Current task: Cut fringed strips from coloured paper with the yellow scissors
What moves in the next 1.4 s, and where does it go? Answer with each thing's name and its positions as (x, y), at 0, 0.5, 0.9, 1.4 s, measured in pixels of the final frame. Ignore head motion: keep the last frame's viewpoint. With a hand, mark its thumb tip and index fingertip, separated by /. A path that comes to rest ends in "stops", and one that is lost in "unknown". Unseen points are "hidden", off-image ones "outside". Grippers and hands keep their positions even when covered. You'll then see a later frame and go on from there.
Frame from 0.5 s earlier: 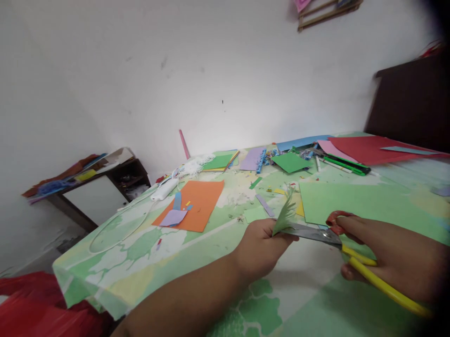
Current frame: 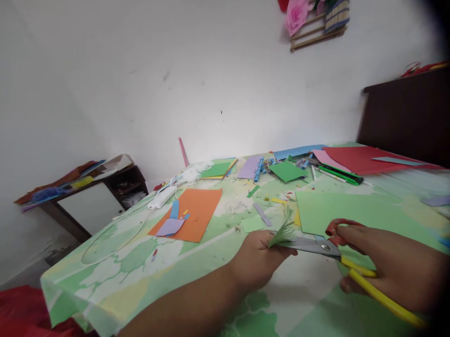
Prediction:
light green fringed paper strip: (283, 232) (279, 227) (279, 218) (274, 213)
left hand: (293, 252)/(294, 258) (293, 254)/(291, 258) (284, 249)/(289, 257) (271, 226)/(263, 237)

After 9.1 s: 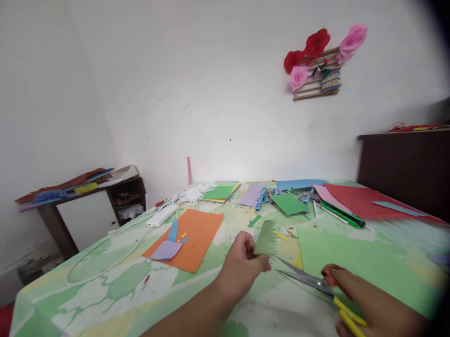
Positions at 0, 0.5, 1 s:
light green fringed paper strip: (266, 240) (242, 227) (246, 242)
left hand: (268, 259)/(252, 250) (249, 238)/(244, 238) (249, 252)/(243, 251)

